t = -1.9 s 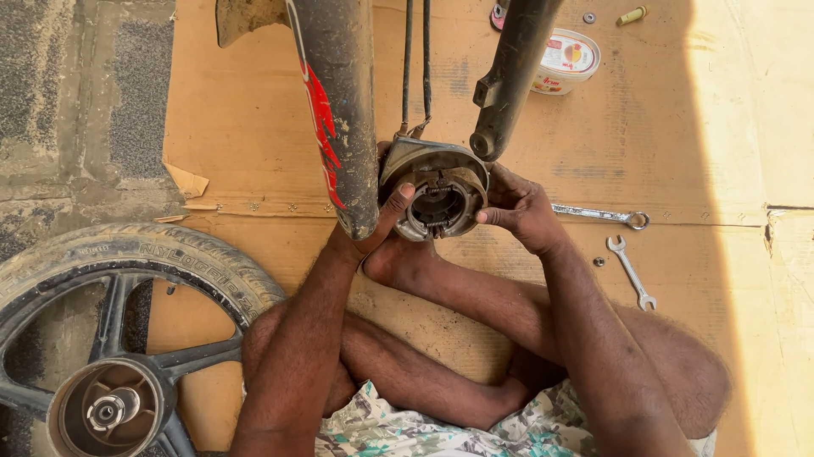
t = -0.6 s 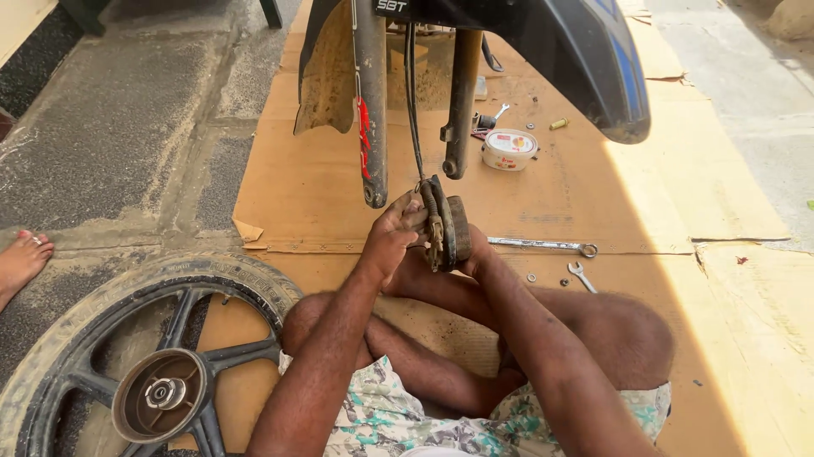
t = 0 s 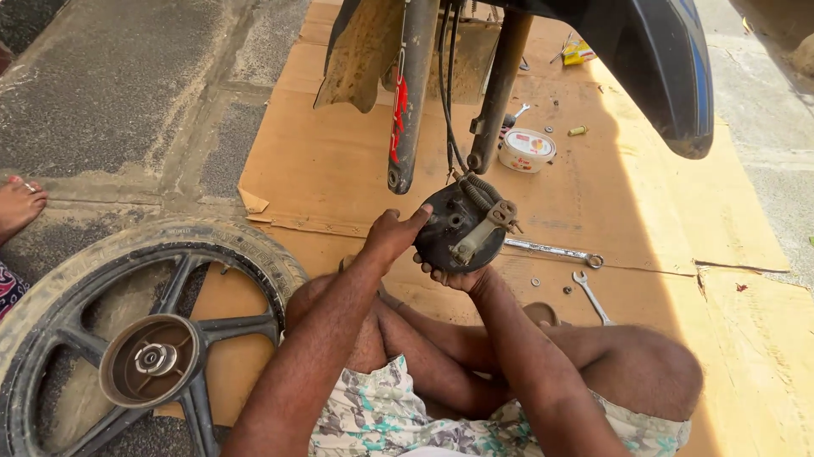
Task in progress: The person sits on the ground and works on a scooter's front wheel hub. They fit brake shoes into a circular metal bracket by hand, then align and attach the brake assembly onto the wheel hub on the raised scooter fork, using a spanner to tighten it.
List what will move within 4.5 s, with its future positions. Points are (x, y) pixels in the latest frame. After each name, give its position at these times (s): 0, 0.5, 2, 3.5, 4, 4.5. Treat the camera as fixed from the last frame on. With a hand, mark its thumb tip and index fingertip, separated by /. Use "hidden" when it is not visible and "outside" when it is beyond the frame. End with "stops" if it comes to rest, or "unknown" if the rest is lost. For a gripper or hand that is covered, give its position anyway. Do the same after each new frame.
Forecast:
round drum brake plate with brake shoes: (460, 228) (449, 241) (439, 246) (436, 251) (460, 235) (454, 245)
left hand: (422, 212)/(402, 216) (442, 221)/(434, 216) (425, 219)/(409, 210) (422, 228)/(416, 222) (445, 233)/(439, 238) (416, 225)/(424, 232)
right hand: (451, 225)/(418, 237) (453, 231)/(427, 244) (475, 272)/(474, 281) (454, 275)/(458, 251) (431, 290)/(460, 239) (506, 232)/(487, 229)

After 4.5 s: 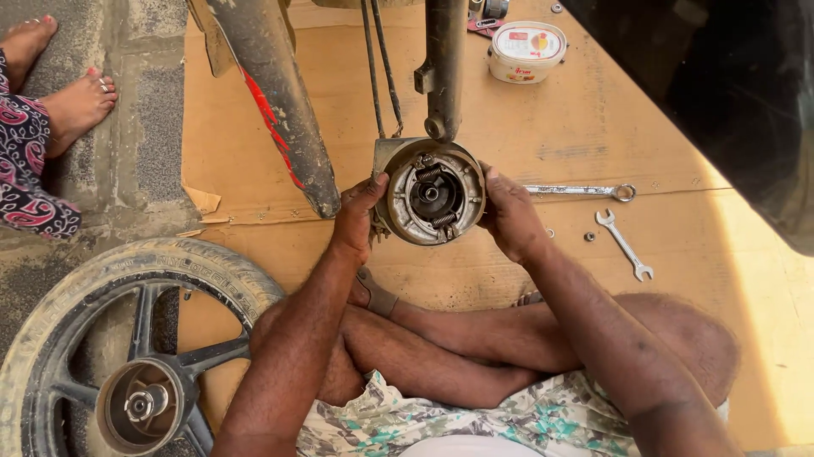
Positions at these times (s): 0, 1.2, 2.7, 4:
round drum brake plate with brake shoes: (432, 192) (423, 205) (415, 183) (414, 182)
long offset ring spanner: (562, 190) (562, 190) (461, 202) (492, 223)
left hand: (380, 175)/(394, 179) (393, 184)/(389, 188) (380, 171)/(381, 185) (364, 175)/(363, 188)
right hand: (496, 166)/(474, 160) (477, 203)/(468, 171) (468, 240)/(469, 191) (490, 247)/(503, 207)

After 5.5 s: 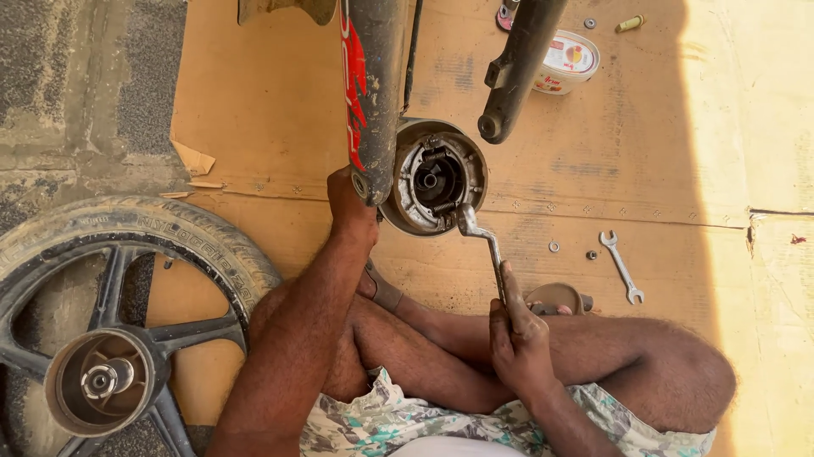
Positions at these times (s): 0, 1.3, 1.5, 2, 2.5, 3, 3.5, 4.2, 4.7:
round drum brake plate with brake shoes: (432, 178) (435, 186) (432, 183) (432, 194) (450, 210) (453, 214) (450, 213) (403, 171) (406, 162)
long offset ring spanner: (500, 279) (517, 226) (548, 232) (565, 235) (593, 263) stops
left hand: (375, 156)/(381, 168) (382, 156)/(383, 159) (376, 164)/(376, 168) (379, 158)/(378, 157) (397, 156)/(410, 161) (405, 166)/(423, 179) (402, 167)/(417, 181) (417, 172)/(377, 158) (413, 183)/(391, 166)
right hand: (502, 303)/(520, 262) (509, 254)/(525, 213) (533, 242)/(542, 213) (548, 238)/(552, 235) (507, 199)/(481, 208) (526, 197)/(478, 199) (512, 193)/(468, 199) (626, 217)/(646, 213) (549, 254)/(563, 240)

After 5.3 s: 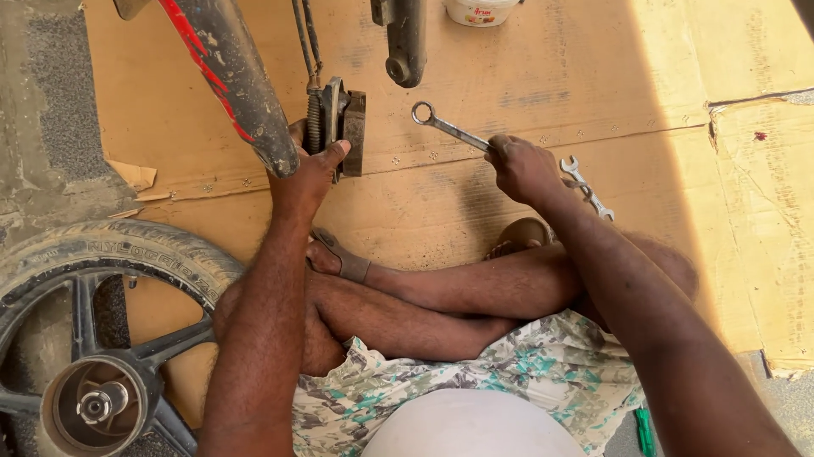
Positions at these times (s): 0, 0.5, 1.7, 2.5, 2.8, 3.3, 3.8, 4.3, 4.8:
round drum brake plate with brake shoes: (336, 129) (338, 124) (351, 130) (359, 125) (365, 128) (372, 146) (373, 146) (371, 139) (365, 131)
long offset ring spanner: (496, 151) (467, 155) (474, 150) (458, 167) (462, 168) (465, 174) (471, 172) (470, 175) (464, 175)
left hand: (347, 144)/(326, 125) (345, 137)/(333, 128) (336, 126)/(327, 121) (330, 112)/(322, 108) (334, 118)/(324, 112) (363, 133)/(335, 121) (357, 133)/(348, 127) (359, 133)/(348, 126) (347, 134)/(324, 121)
right hand: (491, 163)/(496, 162) (450, 171)/(451, 158) (471, 156)/(474, 189) (478, 161)/(483, 192) (480, 156)/(486, 193) (476, 165)/(484, 201) (474, 167)/(482, 202) (470, 171)/(481, 207) (469, 172)/(482, 203)

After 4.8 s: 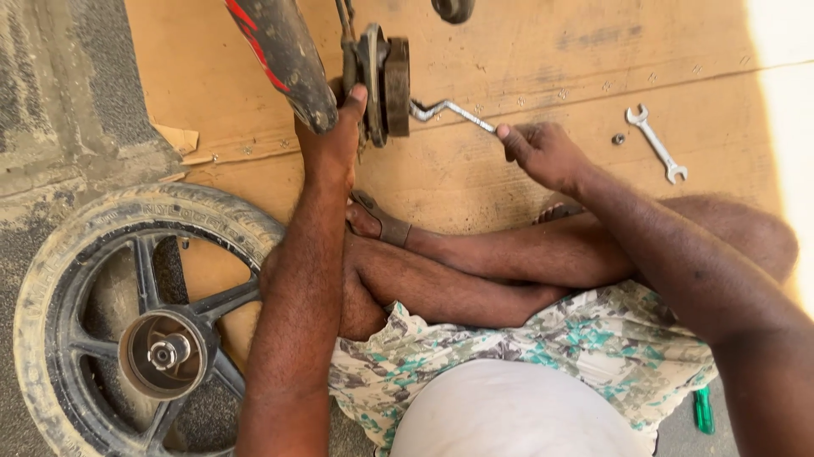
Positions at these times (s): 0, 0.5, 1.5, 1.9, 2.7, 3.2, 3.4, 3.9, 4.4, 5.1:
round drum brake plate with brake shoes: (382, 86) (384, 84) (389, 77) (403, 102) (385, 108) (419, 110) (425, 117) (424, 109) (432, 58) outside
long offset ring spanner: (492, 129) (501, 109) (495, 109) (516, 85) (535, 126) (548, 139) (556, 146) (556, 146) hidden hidden
left hand: (362, 91)/(337, 78) (363, 107)/(348, 88) (381, 107)/(369, 90) (355, 108)/(362, 100) (320, 100)/(318, 98) (346, 94)/(353, 92) (357, 92)/(374, 92) (357, 87)/(380, 91) (345, 74)/(344, 68) (272, 41)/(261, 30)
right hand: (499, 126)/(516, 160) (503, 112)/(522, 144) (505, 102)/(508, 148) (525, 92)/(519, 129) (524, 120)/(534, 131) (495, 94)/(481, 114) (503, 78)/(438, 94) (501, 76)/(441, 86) (453, 79)/(455, 53) (429, 21)/outside

